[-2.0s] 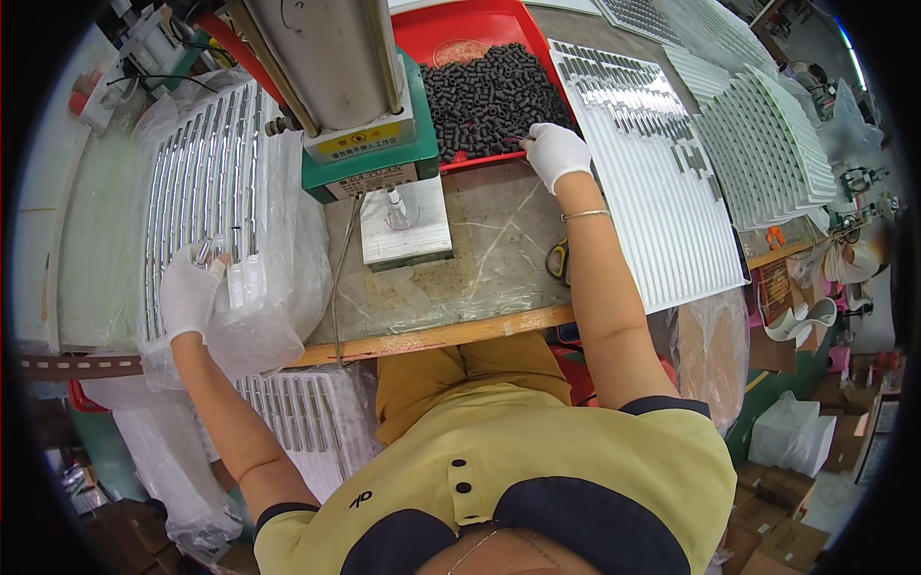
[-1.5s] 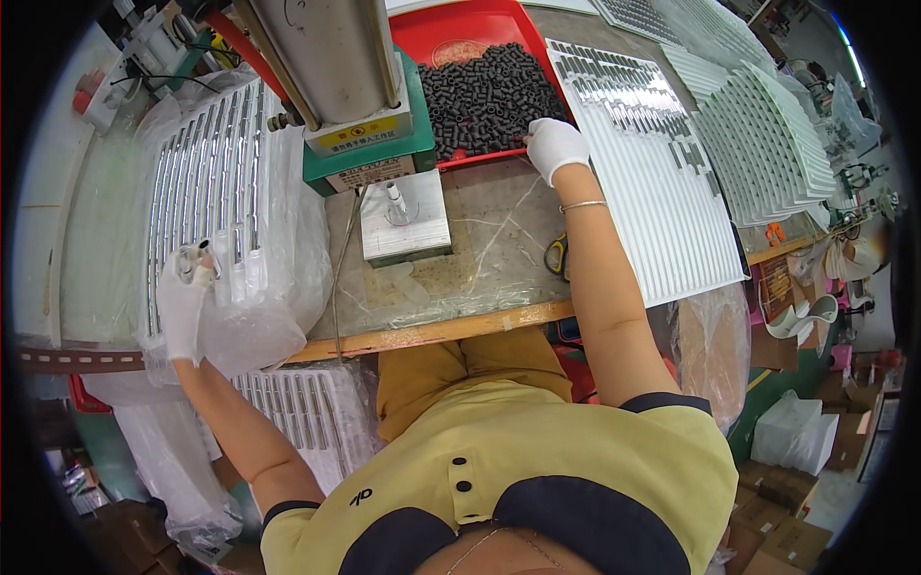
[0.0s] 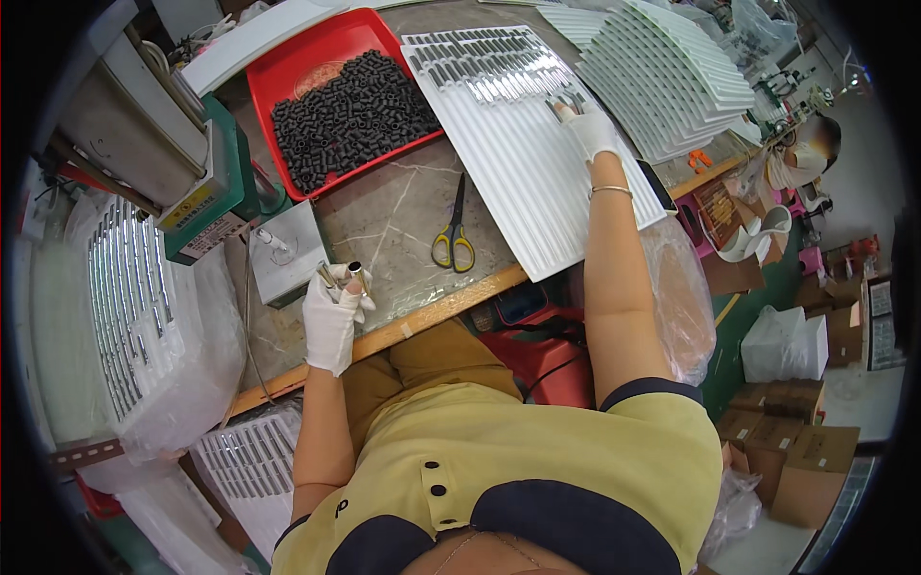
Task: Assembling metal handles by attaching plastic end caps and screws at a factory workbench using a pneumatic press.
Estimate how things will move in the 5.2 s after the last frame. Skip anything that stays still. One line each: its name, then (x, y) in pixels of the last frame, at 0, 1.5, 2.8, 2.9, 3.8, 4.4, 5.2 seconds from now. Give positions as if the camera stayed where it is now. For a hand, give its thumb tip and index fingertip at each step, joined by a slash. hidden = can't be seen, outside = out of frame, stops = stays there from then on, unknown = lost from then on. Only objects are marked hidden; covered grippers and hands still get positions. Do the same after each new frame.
metal tweezers: (561, 106) (282, 238) (356, 255) (352, 256) (381, 142) (350, 191) (577, 107)
bunch of shiny metal tubes: (340, 279) (255, 253) (349, 298) (350, 298) (156, 322) (302, 271) (336, 275)
left hand: (358, 273)/(351, 273) (259, 253)/(249, 243) (367, 307)/(352, 300) (358, 308)/(338, 299) (168, 327)/(159, 330) (316, 273)/(300, 266) (355, 278)/(350, 271)
right hand: (560, 106)/(571, 112) (282, 246)/(287, 227) (384, 199)/(340, 248) (383, 197)/(338, 250) (388, 145)/(388, 143) (372, 192)/(367, 186) (579, 119)/(592, 119)

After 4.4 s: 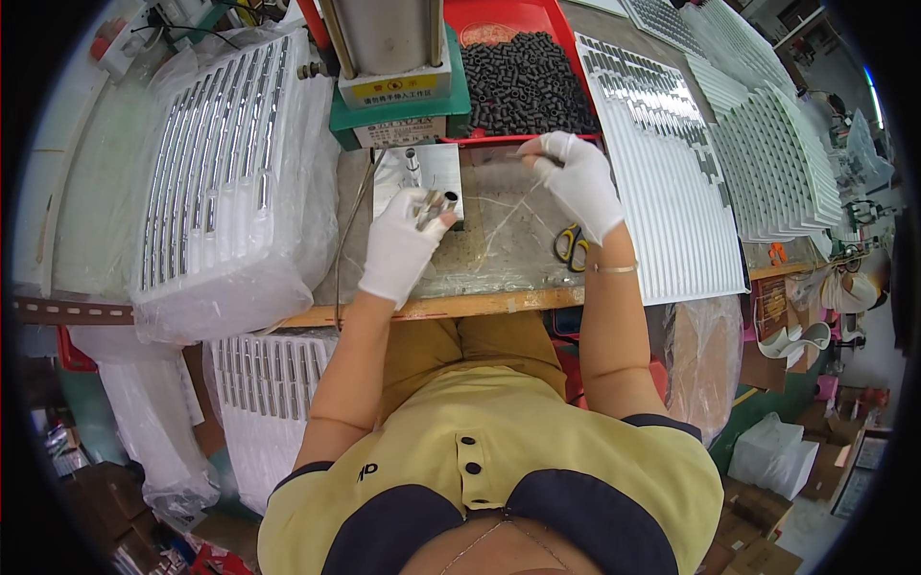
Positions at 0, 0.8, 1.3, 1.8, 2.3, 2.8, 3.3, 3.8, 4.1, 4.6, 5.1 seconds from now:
metal tweezers: (512, 155) (707, 169) (696, 170) (470, 196) (439, 159) (461, 160) (487, 161) (517, 164) (550, 128) (551, 153) (552, 183)
bunch of shiny metal tubes: (435, 208) (467, 227) (478, 215) (429, 222) (405, 162) (396, 219) (439, 238) (462, 260) (410, 274) (257, 192) (411, 243)
left hand: (450, 217)/(433, 203) (485, 237)/(480, 229) (499, 226)/(488, 209) (454, 234)/(441, 221) (415, 173)/(400, 155) (410, 221)/(406, 223) (463, 244)/(444, 236) (482, 269)/(475, 272) (440, 300)/(430, 273) (263, 207)/(246, 201) (429, 255)/(416, 235)
right hand: (535, 166)/(531, 158) (706, 180)/(714, 184) (684, 181)/(681, 167) (459, 218)/(461, 203) (425, 173)/(432, 158) (442, 203)/(449, 168) (471, 209)/(473, 205) (523, 170)/(492, 201) (539, 133)/(537, 158) (526, 119)/(536, 121) (525, 112)/(531, 115)

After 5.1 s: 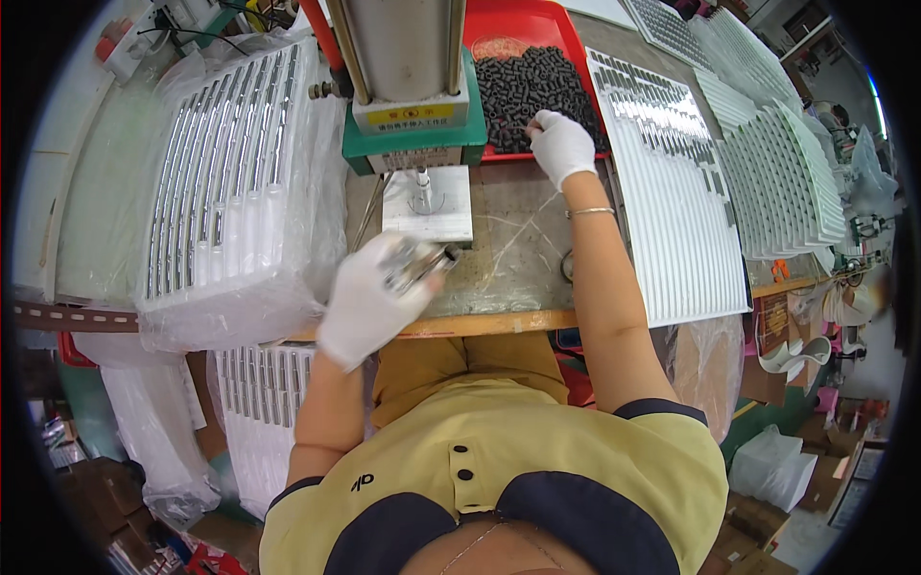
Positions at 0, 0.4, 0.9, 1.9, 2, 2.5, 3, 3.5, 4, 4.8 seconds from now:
metal tweezers: (559, 205) (559, 232) (532, 236) (484, 242) (481, 222) (428, 180) (501, 226) (540, 213) (576, 201) hidden
bunch of shiny metal tubes: (417, 266) (502, 235) (500, 254) (441, 252) (418, 233) (374, 199) (442, 259) (464, 280) (360, 363) (315, 445)
left hand: (435, 278)/(422, 258) (518, 249)/(505, 232) (521, 266)/(510, 254) (469, 263)/(448, 247) (452, 245)/(428, 228) (394, 214)/(387, 204) (464, 273)/(452, 258) (481, 286)/(486, 289) (365, 380)/(356, 373) (324, 449)/(304, 444)
right hand: (531, 128)/(537, 131) (571, 237)/(571, 232) (719, 202)/(729, 212) (466, 253)/(470, 229) (460, 232)/(465, 218) (419, 199)/(430, 179) (461, 239)/(465, 236) (540, 187)/(503, 209) (567, 191)/(530, 206) (562, 204)/(530, 211)

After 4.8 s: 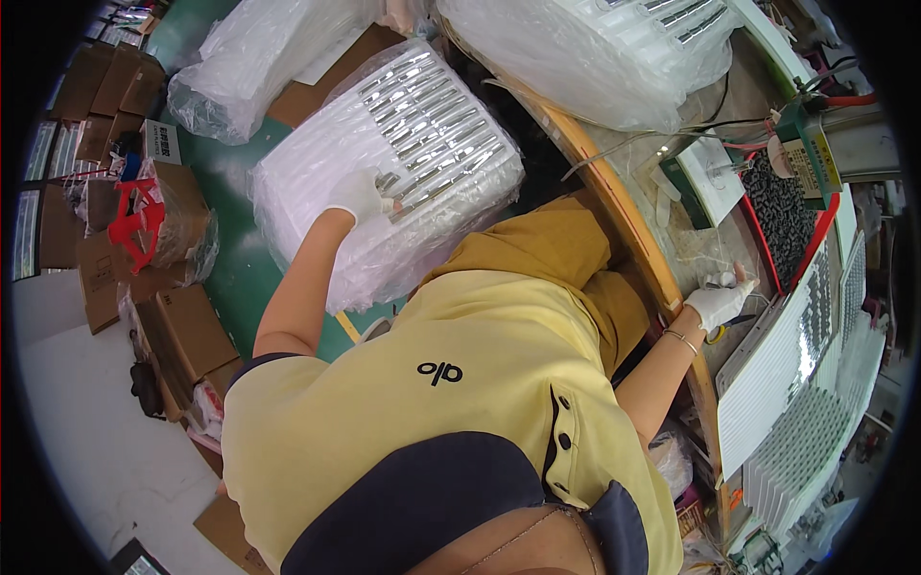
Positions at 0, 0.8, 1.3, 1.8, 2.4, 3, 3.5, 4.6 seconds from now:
bunch of shiny metal tubes: (390, 194) (359, 149) hidden hidden hidden hidden hidden hidden
shiny metal tube: hidden hidden hidden hidden hidden (595, 0) (700, 86) (703, 238)
left hand: (395, 206)/(380, 184) (361, 143)/(353, 139) (381, 166)/(376, 141) (502, 38)/(509, 3) outside (597, 1)/outside (693, 102)/(703, 90) (697, 250)/(703, 238)
right hand: (756, 283)/(736, 262) (757, 282)/(738, 262) (758, 284)/(740, 266) (762, 249)/(756, 249) (769, 240)/(769, 244) (769, 233)/(769, 236) (776, 252)/(773, 253) (774, 422)/(773, 429)

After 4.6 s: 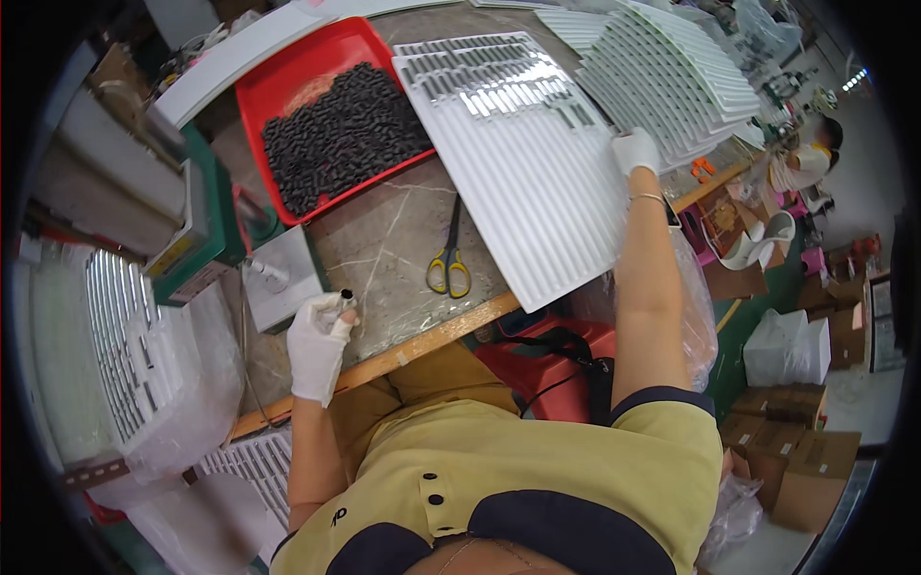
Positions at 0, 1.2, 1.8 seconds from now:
metal tweezers: hidden (280, 256) (332, 288)
shiny metal tube: (341, 303) (232, 270) (311, 331)
left hand: (353, 314)/(343, 301) (249, 275)/(236, 265) (327, 331)/(319, 319)
right hand: (615, 137)/(625, 136) (277, 272)/(281, 250) (307, 316)/(305, 310)

